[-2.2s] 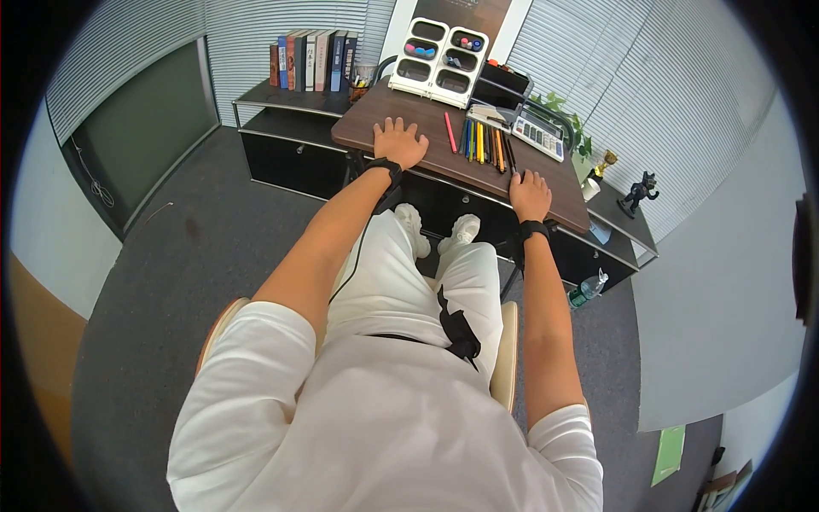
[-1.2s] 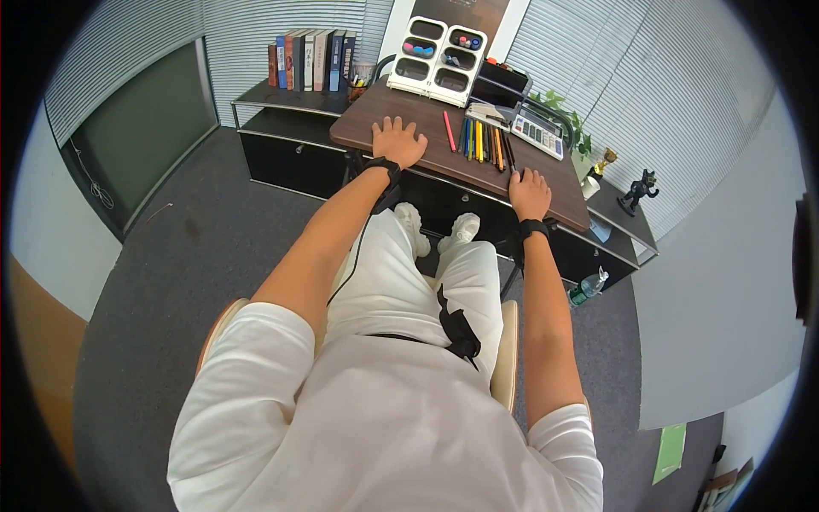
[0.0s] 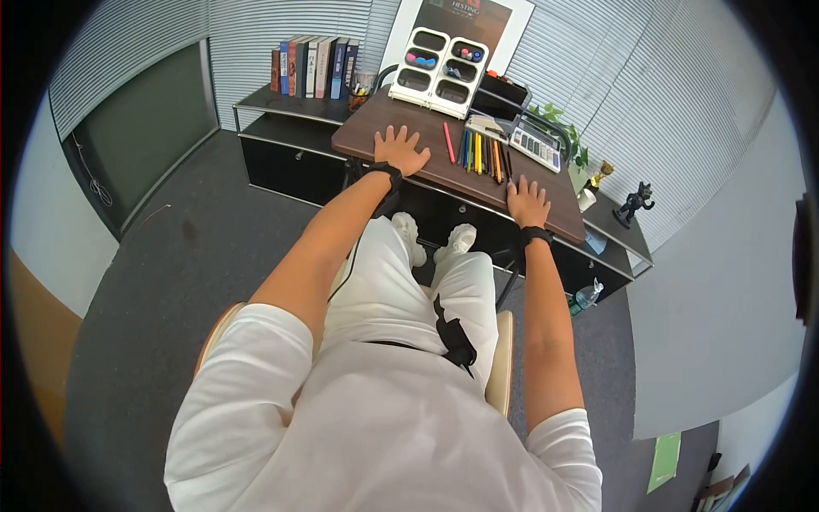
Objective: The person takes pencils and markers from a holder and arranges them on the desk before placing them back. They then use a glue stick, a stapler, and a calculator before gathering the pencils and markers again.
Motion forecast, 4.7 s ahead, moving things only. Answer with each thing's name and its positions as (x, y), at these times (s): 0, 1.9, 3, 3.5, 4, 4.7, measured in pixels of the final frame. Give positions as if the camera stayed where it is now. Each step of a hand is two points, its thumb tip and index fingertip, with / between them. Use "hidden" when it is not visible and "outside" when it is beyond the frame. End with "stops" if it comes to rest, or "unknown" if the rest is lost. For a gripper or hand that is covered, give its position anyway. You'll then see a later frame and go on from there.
bunch of colored pencils: (472, 151) (472, 151) (471, 151) (467, 155) (460, 150) (457, 171)

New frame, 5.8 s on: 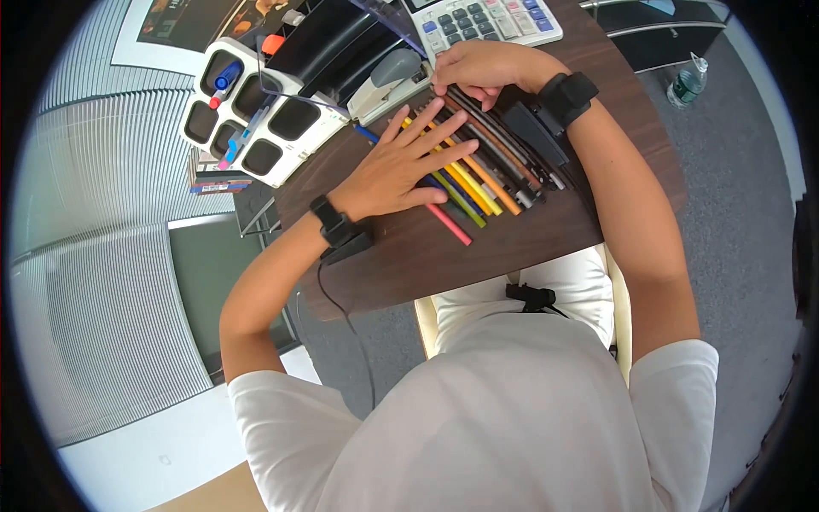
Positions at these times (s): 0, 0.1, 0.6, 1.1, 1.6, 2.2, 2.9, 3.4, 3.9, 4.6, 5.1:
bunch of colored pencils: (445, 177) (454, 170) (420, 189) (443, 162) (445, 151) (497, 129) (483, 135) (491, 134) (504, 119) (481, 129) (458, 147)
bunch of dark pencils: (502, 148) (509, 143) (476, 145) stops
left hand: (445, 208)/(469, 150) (455, 207)/(474, 144) (421, 225)/(440, 168) (352, 162)/(350, 127) (314, 142)/(323, 126) (317, 146)/(327, 134) (330, 151)/(339, 135) (346, 160)/(345, 133) (346, 160)/(348, 140) (336, 155)/(345, 138) (307, 149)/(316, 136)
right hand: (433, 81)/(445, 95) (437, 77)/(448, 92) (421, 104)/(438, 112) (404, 122)/(417, 120) (394, 220)/(401, 206) (438, 165)/(451, 160) (411, 178)/(420, 176) (417, 182)/(428, 165) (426, 159)/(432, 143) (394, 187)/(401, 174) (366, 210)/(387, 189)

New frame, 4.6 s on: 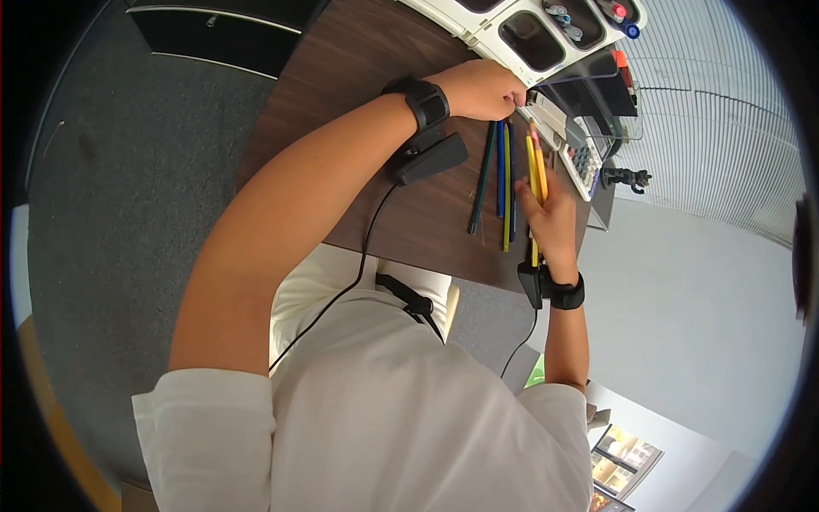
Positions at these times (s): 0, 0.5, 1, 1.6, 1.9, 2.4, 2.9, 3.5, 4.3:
bunch of colored pencils: (525, 187) (505, 179) (479, 193) (526, 211) (567, 193) (522, 187) (600, 189) (575, 160) (582, 160)
left hand: (507, 102)/(518, 103) (510, 67)/(516, 70) (506, 53)/(515, 54) (504, 55)/(508, 63) (506, 58)/(509, 64) (506, 62)/(509, 63) (506, 62)/(508, 65) (505, 66)/(507, 68) (555, 154)/(566, 108)
right hand: (522, 184)/(530, 183) (482, 165)/(512, 176) (471, 207)/(489, 195) (513, 234)/(512, 221) (539, 186)/(543, 194) (503, 195)/(510, 204) (603, 177)/(607, 163) (579, 136)/(587, 137) (576, 131)/(570, 138)

